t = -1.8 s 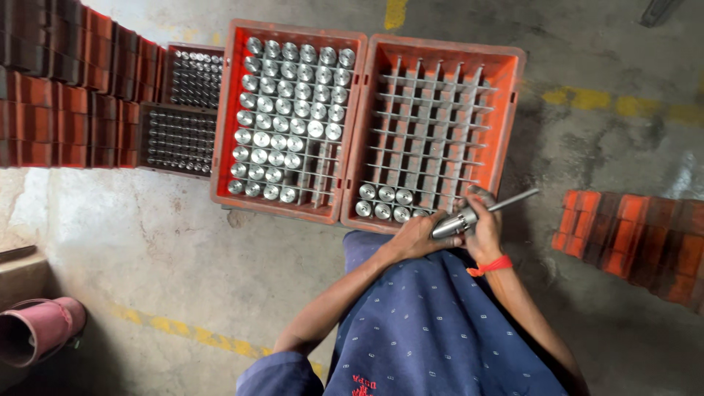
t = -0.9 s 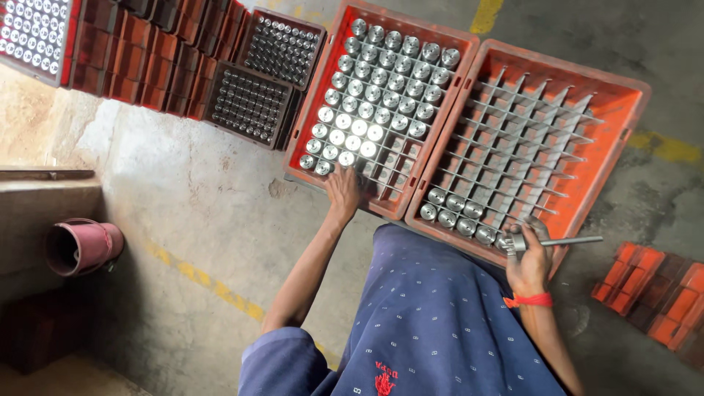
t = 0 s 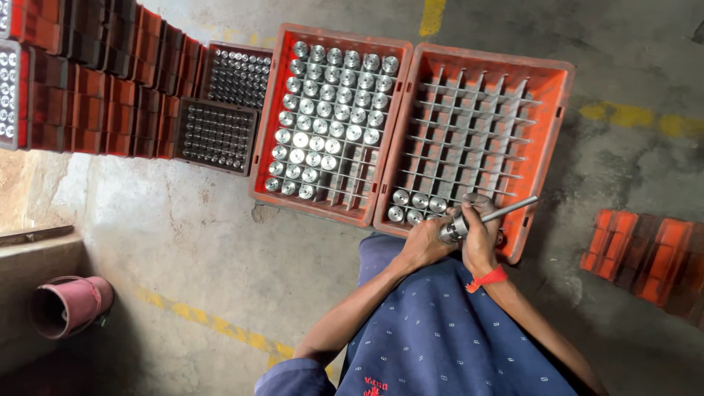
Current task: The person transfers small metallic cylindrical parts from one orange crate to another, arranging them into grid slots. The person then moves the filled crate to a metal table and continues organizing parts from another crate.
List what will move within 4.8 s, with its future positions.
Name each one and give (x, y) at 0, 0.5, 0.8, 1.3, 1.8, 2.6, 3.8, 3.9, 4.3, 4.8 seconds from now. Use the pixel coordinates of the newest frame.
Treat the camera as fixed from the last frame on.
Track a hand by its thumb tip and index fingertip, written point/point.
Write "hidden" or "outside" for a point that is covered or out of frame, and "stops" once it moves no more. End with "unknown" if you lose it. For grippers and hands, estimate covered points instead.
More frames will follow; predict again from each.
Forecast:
metal chuck tool with long rod: (486, 218) (531, 219) (524, 228) (505, 225) (482, 221) (552, 226) (517, 235) (512, 234) (486, 222) (491, 220)
shiny metal cylindrical part: (449, 233) (444, 218) (456, 208) stops
shiny metal cylindrical part: (329, 163) (329, 163) (329, 163) (329, 163) (383, 186) (474, 225) (480, 213) stops
shiny metal cylindrical part: (333, 146) (333, 146) (333, 146) (333, 146) (333, 146) (333, 146) (333, 146) (335, 147) (382, 176) (457, 237)
left hand: (455, 247)/(450, 229) (446, 237)/(442, 207) (435, 232)/(451, 212) (342, 168)/(331, 149) (405, 194)/(398, 198) (471, 239)/(469, 214) (347, 150)/(333, 133) (345, 152)/(333, 135) (407, 184)/(402, 188) (464, 252)/(461, 232)
right hand: (465, 205)/(466, 199) (510, 202)/(511, 196) (507, 213)/(509, 206) (486, 214)/(486, 208) (463, 211)/(462, 203) (531, 208)/(532, 203) (497, 220)/(498, 214) (492, 222)/(493, 217) (466, 212)/(467, 204) (468, 210)/(466, 204)

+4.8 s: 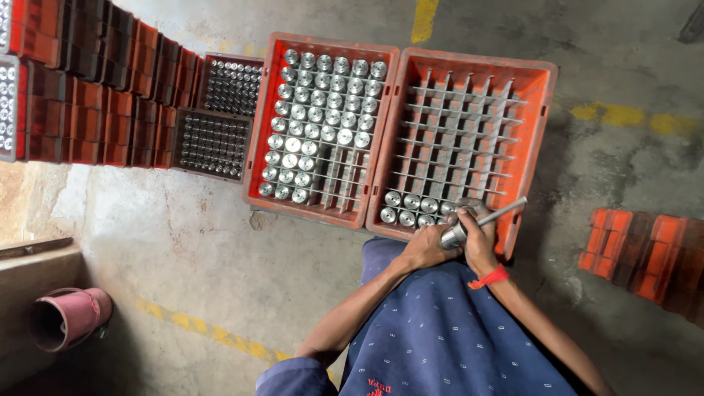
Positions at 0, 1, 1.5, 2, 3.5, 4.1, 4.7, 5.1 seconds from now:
metal chuck tool with long rod: (484, 220) (525, 237) (493, 233) (468, 218) (493, 235) (472, 219) (511, 216) (501, 229)
shiny metal cylindrical part: (451, 238) (492, 218) stops
shiny metal cylindrical part: (362, 139) (362, 139) (355, 156) (434, 233) (397, 181) stops
shiny metal cylindrical part: (345, 136) (345, 136) (345, 136) (345, 136) (334, 147) (437, 233) (414, 186) (416, 185)
left hand: (459, 253)/(455, 233) (371, 148)/(361, 130) (382, 162)/(377, 159) (444, 246)/(438, 228) (355, 157)/(348, 144) (448, 247)/(440, 228) (403, 203)/(417, 183) (341, 141)/(329, 124)
right hand: (461, 210)/(459, 205) (507, 221)/(509, 215) (474, 221)/(474, 215) (445, 204)/(445, 199) (474, 222)/(473, 215) (448, 205)/(448, 199) (493, 200)/(494, 195) (482, 214)/(483, 208)

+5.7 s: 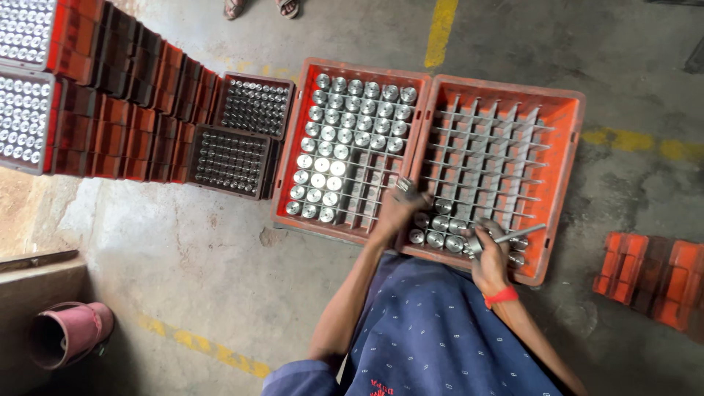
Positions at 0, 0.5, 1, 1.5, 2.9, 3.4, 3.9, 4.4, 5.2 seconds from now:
metal chuck tool with long rod: (499, 239) (506, 239) (526, 232) (537, 256) (515, 235) (550, 249) (531, 253) (511, 240) (526, 240)
shiny metal cylindrical part: (405, 188) (465, 254) (467, 239) (461, 209) stops
shiny metal cylindrical part: (395, 144) (395, 144) (395, 144) (395, 144) (476, 253) (480, 213) stops
shiny metal cylindrical part: (378, 142) (378, 142) (378, 142) (378, 142) (378, 142) (378, 142) (379, 142) (428, 206) (496, 256)
left hand: (427, 198)/(421, 195) (474, 269)/(466, 254) (467, 255)/(459, 228) (404, 184)/(406, 168) (484, 270)/(476, 250) (441, 222)/(455, 203) (389, 144)/(373, 125) (447, 214)/(441, 205) (498, 273)/(491, 248)
right hand: (480, 228)/(480, 221) (481, 225)/(482, 221) (508, 217)/(510, 211) (518, 239)/(520, 233) (495, 223)/(495, 217) (532, 231)/(533, 225) (511, 239)/(513, 234) (490, 229)/(490, 222) (507, 229)/(506, 224)

